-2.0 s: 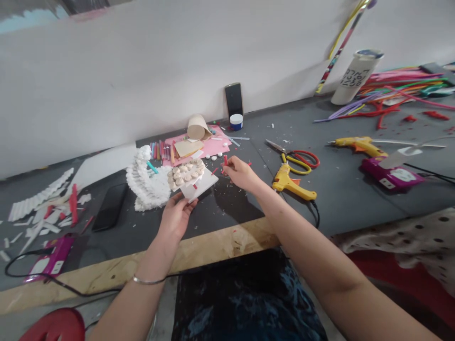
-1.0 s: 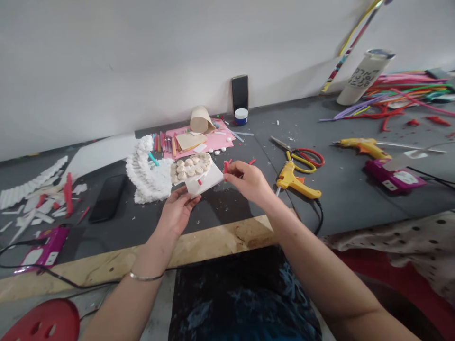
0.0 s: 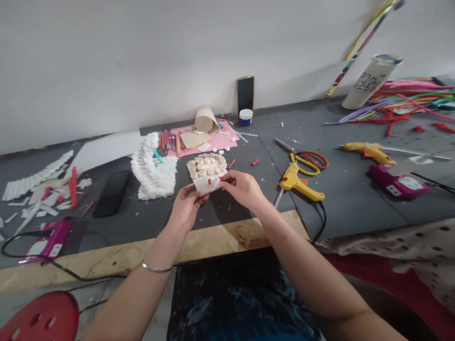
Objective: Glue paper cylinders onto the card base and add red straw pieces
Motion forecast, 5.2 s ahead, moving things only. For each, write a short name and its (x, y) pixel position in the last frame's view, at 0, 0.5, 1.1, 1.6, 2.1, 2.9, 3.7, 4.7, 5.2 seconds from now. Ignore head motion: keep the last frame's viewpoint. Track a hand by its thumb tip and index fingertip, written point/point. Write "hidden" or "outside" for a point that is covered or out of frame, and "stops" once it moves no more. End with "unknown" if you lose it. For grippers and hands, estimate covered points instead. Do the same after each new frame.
white card base with beige paper-cylinder staircase: (208, 171) (208, 172) (208, 172) (209, 171) (210, 161) (219, 149) (219, 149) (220, 156) (220, 155)
red straw piece: (221, 180) (221, 180) (221, 180) (223, 177) (230, 165) (234, 155) (235, 158) (234, 165) (234, 166)
left hand: (201, 191)/(195, 186) (202, 191)/(195, 186) (202, 192)/(195, 186) (201, 190)/(193, 179) (202, 182)/(203, 174) (212, 163)/(210, 160) (213, 168)/(215, 163) (218, 175)/(220, 168) (218, 175)/(221, 167)
right hand: (223, 184)/(222, 184) (221, 184)/(222, 184) (221, 185)/(222, 184) (223, 184)/(224, 184) (230, 172)/(229, 175) (236, 160)/(235, 165) (234, 162)/(236, 171) (234, 162)/(235, 175) (236, 163)/(236, 176)

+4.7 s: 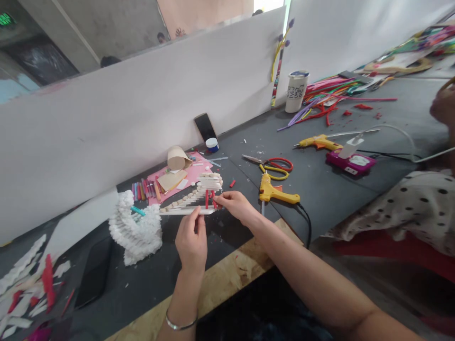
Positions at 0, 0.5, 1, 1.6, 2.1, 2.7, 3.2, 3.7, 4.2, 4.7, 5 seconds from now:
white card base with beige paper-cylinder staircase: (197, 197) (196, 197) (197, 197) (197, 197) (197, 198) (199, 199) (197, 208) (198, 221) (204, 224) stops
red straw piece: (214, 199) (214, 200) (215, 200) (215, 200) (215, 200) (218, 202) (231, 231) (237, 252) (251, 204) (225, 204) (226, 203)
left hand: (200, 216)/(201, 208) (200, 217)/(201, 207) (200, 218)/(201, 207) (200, 217)/(200, 207) (200, 218)/(200, 207) (202, 218)/(203, 208) (202, 233)/(204, 223) (209, 247)/(212, 241) (215, 249)/(218, 244) (215, 257)/(220, 263) (213, 247)/(215, 242)
right hand: (212, 197)/(218, 208) (214, 197)/(220, 208) (216, 198)/(221, 209) (215, 199)/(220, 210) (215, 199)/(220, 210) (218, 201)/(224, 211) (232, 229)/(240, 238) (238, 250)/(245, 259) (250, 206)/(257, 210) (226, 209)/(231, 211) (226, 207)/(232, 210)

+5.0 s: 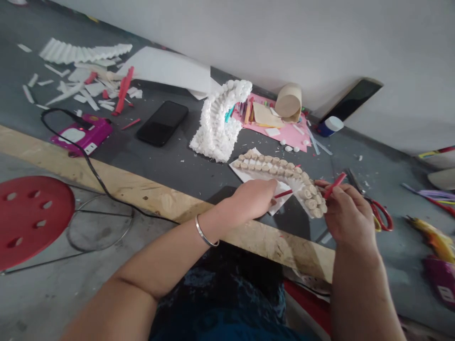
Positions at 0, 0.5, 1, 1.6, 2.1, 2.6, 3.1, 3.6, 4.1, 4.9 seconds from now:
red straw piece: (335, 185) (335, 184) (333, 186) (333, 185) (334, 185) (334, 184) (350, 194) (349, 237) (335, 242) (322, 245)
left hand: (273, 200)/(272, 197) (275, 194)/(273, 200) (274, 197)/(271, 202) (274, 194)/(274, 197) (277, 195)/(274, 198) (273, 193)/(273, 196) (278, 183)/(260, 200) (365, 247)/(355, 247) (349, 239)/(328, 241) (336, 250)/(316, 242)
right hand: (333, 188)/(330, 195) (333, 187)/(329, 194) (332, 188)/(328, 194) (333, 188)/(327, 194) (333, 187)/(327, 193) (333, 187)/(327, 194) (351, 196)/(341, 199) (345, 244)/(335, 249) (373, 241)/(358, 250) (379, 231)/(364, 238)

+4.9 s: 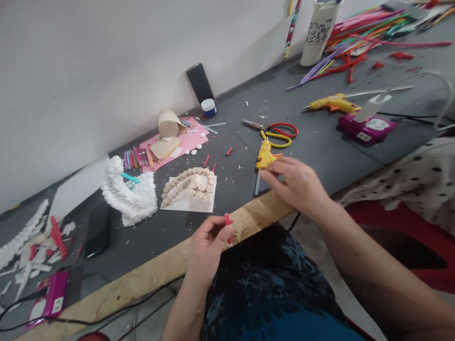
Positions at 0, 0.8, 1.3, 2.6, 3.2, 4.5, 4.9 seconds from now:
white card base with beige paper-cylinder staircase: (190, 190) (190, 190) (189, 193) (189, 173) (176, 163) (179, 175) (188, 187)
red straw piece: (228, 227) (237, 186) (217, 190) (210, 155) (185, 144) (188, 104) (158, 140)
left hand: (232, 226)/(230, 225) (167, 204)/(160, 201) (175, 201)/(162, 185) (177, 182)/(170, 176) (172, 182)/(172, 174) (172, 192)/(183, 179) (172, 201)/(188, 183)
right hand: (262, 172)/(266, 181) (235, 171)/(233, 182) (211, 180)/(215, 190) (206, 156)/(206, 163) (183, 148)/(184, 154) (180, 111)/(176, 94) (154, 135)/(170, 144)

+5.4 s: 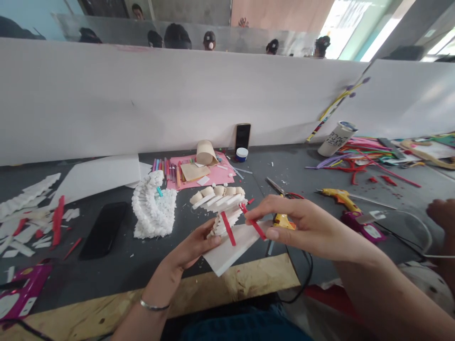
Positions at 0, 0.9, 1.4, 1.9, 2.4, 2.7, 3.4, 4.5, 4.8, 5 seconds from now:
red straw piece: (254, 224) (250, 230) (250, 230) (249, 230) (256, 225) (266, 219) (258, 240) (233, 254) (230, 259) (228, 258)
scissors with red and yellow handles: (283, 194) (283, 194) (283, 194) (283, 194) (283, 194) (283, 194) (283, 194) (283, 194) (292, 188) (272, 193)
left hand: (220, 239)/(230, 219) (223, 241)/(232, 225) (224, 241)/(233, 223) (222, 241)/(230, 224) (218, 233)/(223, 217) (215, 223)/(210, 206) (212, 228)/(201, 205) (233, 252)/(232, 260) (232, 259)/(232, 263) (225, 253)/(230, 264)
right hand: (263, 234)/(247, 218) (260, 244)/(245, 228) (260, 246)/(245, 229) (260, 255)/(245, 229) (265, 245)/(260, 237) (284, 234)/(282, 231) (274, 247)/(271, 248) (298, 205)/(297, 203) (302, 191)/(300, 187) (305, 186)/(309, 173)

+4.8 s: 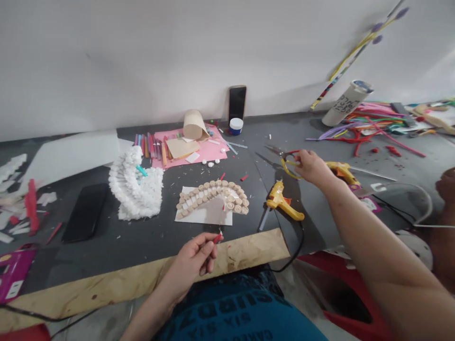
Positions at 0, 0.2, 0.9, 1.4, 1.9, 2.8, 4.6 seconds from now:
red straw piece: (217, 240) (214, 239) (205, 239) (201, 240) (202, 242) (209, 244) (246, 184)
scissors with red and yellow handles: (287, 159) (306, 148) (241, 259) (235, 259) (237, 261) (248, 160) (246, 173)
left hand: (218, 240)/(220, 242) (210, 235)/(216, 245) (202, 239)/(208, 244) (200, 240)/(203, 250) (201, 241)/(205, 251) (208, 240)/(208, 247) (224, 212)/(225, 219)
right hand: (297, 166)/(296, 161) (301, 159)/(308, 145) (234, 293)/(238, 260) (224, 285)/(234, 260) (223, 284)/(241, 268) (254, 158)/(253, 155) (238, 188)/(241, 189)

